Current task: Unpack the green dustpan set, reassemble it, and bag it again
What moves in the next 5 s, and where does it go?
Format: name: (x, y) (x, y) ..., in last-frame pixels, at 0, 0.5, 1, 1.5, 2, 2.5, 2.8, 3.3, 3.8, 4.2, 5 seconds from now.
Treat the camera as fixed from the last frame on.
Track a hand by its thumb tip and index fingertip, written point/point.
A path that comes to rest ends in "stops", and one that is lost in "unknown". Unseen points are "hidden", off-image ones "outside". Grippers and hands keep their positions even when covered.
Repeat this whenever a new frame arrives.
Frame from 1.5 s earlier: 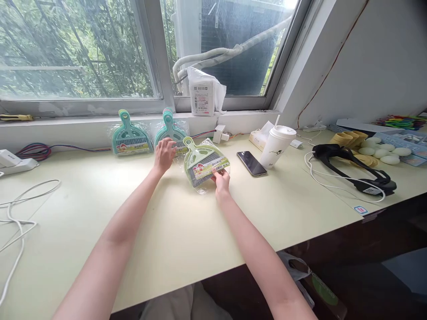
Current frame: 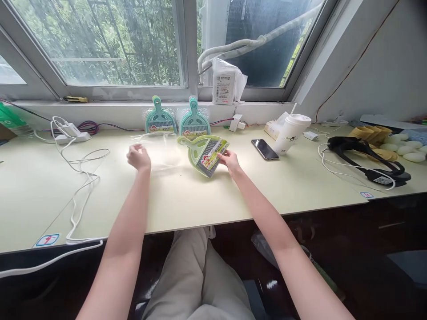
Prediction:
green dustpan: (204, 153) (205, 150) (193, 155) (203, 159) (208, 161) (185, 161) (185, 169) (187, 170) (187, 170) (188, 170) (214, 175)
small green hand brush: (204, 152) (205, 149) (192, 154) (203, 159) (207, 161) (233, 154) (225, 166) (223, 167) (223, 167) (223, 170) (215, 173)
colorful paper label: (213, 155) (210, 154) (242, 150) (240, 160) stops
clear plastic bag: (153, 149) (133, 160) stops
left hand: (144, 149)/(140, 145) (193, 149)/(193, 147) (179, 148)/(184, 150) (192, 152)/(197, 154) (200, 153)/(204, 148) (177, 151)/(179, 154) (176, 158)/(174, 163) (169, 150)/(169, 155) (174, 154)/(171, 158) (177, 157)/(174, 160) (194, 160)/(198, 153)
right hand: (215, 153)/(218, 151) (215, 153)/(217, 152) (247, 147)/(231, 152) (213, 152)/(210, 155) (213, 152)/(212, 155) (237, 143)/(228, 147) (231, 157)/(229, 161) (233, 149)/(230, 152) (225, 153)/(228, 157) (221, 164)/(224, 164) (208, 165)/(211, 165)

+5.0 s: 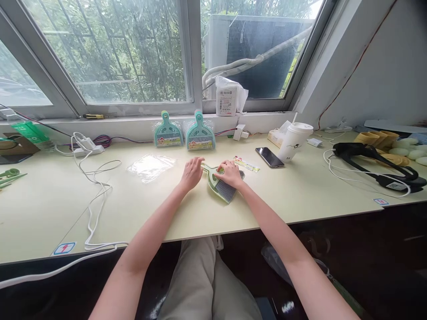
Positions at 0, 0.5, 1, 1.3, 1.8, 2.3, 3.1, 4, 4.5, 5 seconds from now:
green dustpan: (221, 183) (221, 184) (221, 185) (221, 184) (217, 177) (208, 167) (195, 165) (203, 162) (204, 161) (207, 162)
small green hand brush: (222, 181) (221, 184) (222, 185) (222, 184) (217, 177) (208, 167) (194, 164) (203, 161) (204, 160) (207, 161)
colorful paper label: (247, 165) (247, 165) (247, 165) (247, 165) (247, 165) (246, 166) (218, 174) (208, 171) (211, 169) (214, 170)
left hand: (201, 169)/(205, 162) (201, 174)/(205, 165) (199, 174)/(204, 175) (201, 174)/(203, 176) (202, 162)/(200, 153) (202, 168)/(198, 161) (189, 164)/(187, 160) (202, 170)/(200, 157) (202, 171)/(199, 156) (202, 170)/(202, 159)
right hand: (215, 173)/(218, 173) (212, 176)/(215, 175) (212, 176)/(215, 176) (213, 177)/(215, 177) (213, 167)/(216, 168) (232, 161)/(238, 156) (220, 175)/(214, 170) (206, 175)/(204, 163) (212, 165)/(222, 153) (215, 166)/(216, 164)

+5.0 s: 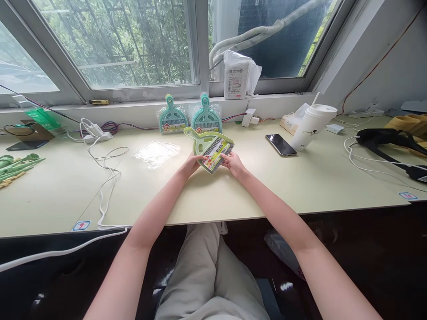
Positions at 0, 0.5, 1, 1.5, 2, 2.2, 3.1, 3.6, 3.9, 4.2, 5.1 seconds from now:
green dustpan: (212, 149) (214, 148) (215, 152) (209, 160) (210, 156) (210, 156) (214, 144) (218, 140) (219, 139) (221, 137) (223, 135)
small green hand brush: (211, 148) (213, 147) (214, 152) (209, 160) (210, 155) (210, 155) (213, 144) (218, 139) (219, 138) (220, 137) (223, 135)
colorful paper label: (218, 156) (220, 153) (220, 156) (215, 161) (216, 158) (216, 158) (219, 149) (222, 146) (224, 146) (226, 145) (227, 143)
clear plastic bag: (157, 154) (153, 154) (184, 148) (183, 148) (182, 142) (189, 141) (200, 134) (211, 132) (214, 132) (216, 131) (221, 133)
left hand: (207, 157)/(207, 145) (184, 152)/(185, 147) (193, 154)/(192, 150) (179, 153)/(182, 154) (190, 150)/(193, 150) (193, 149)/(196, 150) (192, 139)/(175, 133) (209, 145)/(211, 140) (212, 147)/(212, 138) (216, 150)/(218, 143) (218, 153)/(220, 145)
right hand: (220, 154)/(221, 151) (224, 153)/(225, 150) (225, 155)/(226, 152) (220, 159)/(219, 155) (220, 156)/(220, 153) (220, 156)/(220, 153) (222, 149)/(225, 148) (226, 147)/(228, 145) (226, 146)/(229, 145) (229, 145)/(233, 143) (231, 145)/(239, 139)

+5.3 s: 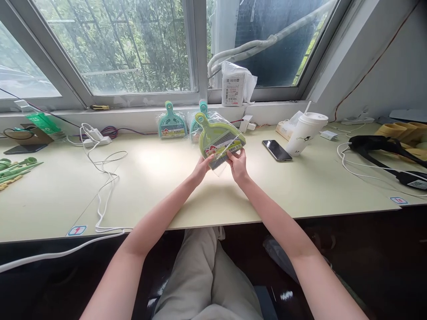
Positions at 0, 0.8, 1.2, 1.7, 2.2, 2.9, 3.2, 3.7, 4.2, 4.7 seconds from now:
right hand: (228, 150)/(235, 146) (241, 145)/(239, 149) (234, 146)/(235, 147) (231, 148)/(234, 146) (223, 156)/(229, 146) stops

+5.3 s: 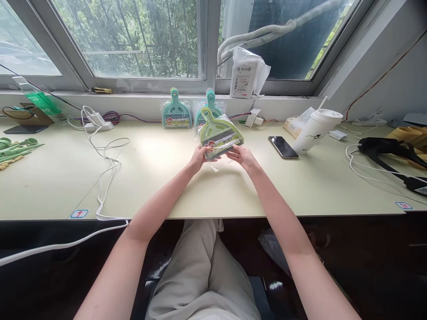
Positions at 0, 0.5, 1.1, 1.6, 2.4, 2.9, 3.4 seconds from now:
green dustpan: (219, 135) (211, 140) (215, 141) (218, 142) (222, 135) (219, 135) (216, 139)
colorful paper label: (222, 143) (212, 144) (217, 149) (219, 152) (222, 142) (218, 142) (216, 149)
clear plastic bag: (218, 137) (210, 141) (214, 140) (217, 142) (222, 135) (219, 135) (216, 137)
left hand: (212, 148)/(213, 144) (200, 147)/(202, 144) (207, 151)/(210, 150) (210, 151)/(212, 148) (209, 144)/(210, 147) (203, 142)/(201, 142) (205, 148)/(204, 146)
right hand: (231, 145)/(230, 146) (233, 147)/(229, 142) (237, 144)/(232, 143) (233, 148)/(232, 142) (239, 145)/(240, 139) (229, 147)/(236, 140) (229, 147)/(233, 144)

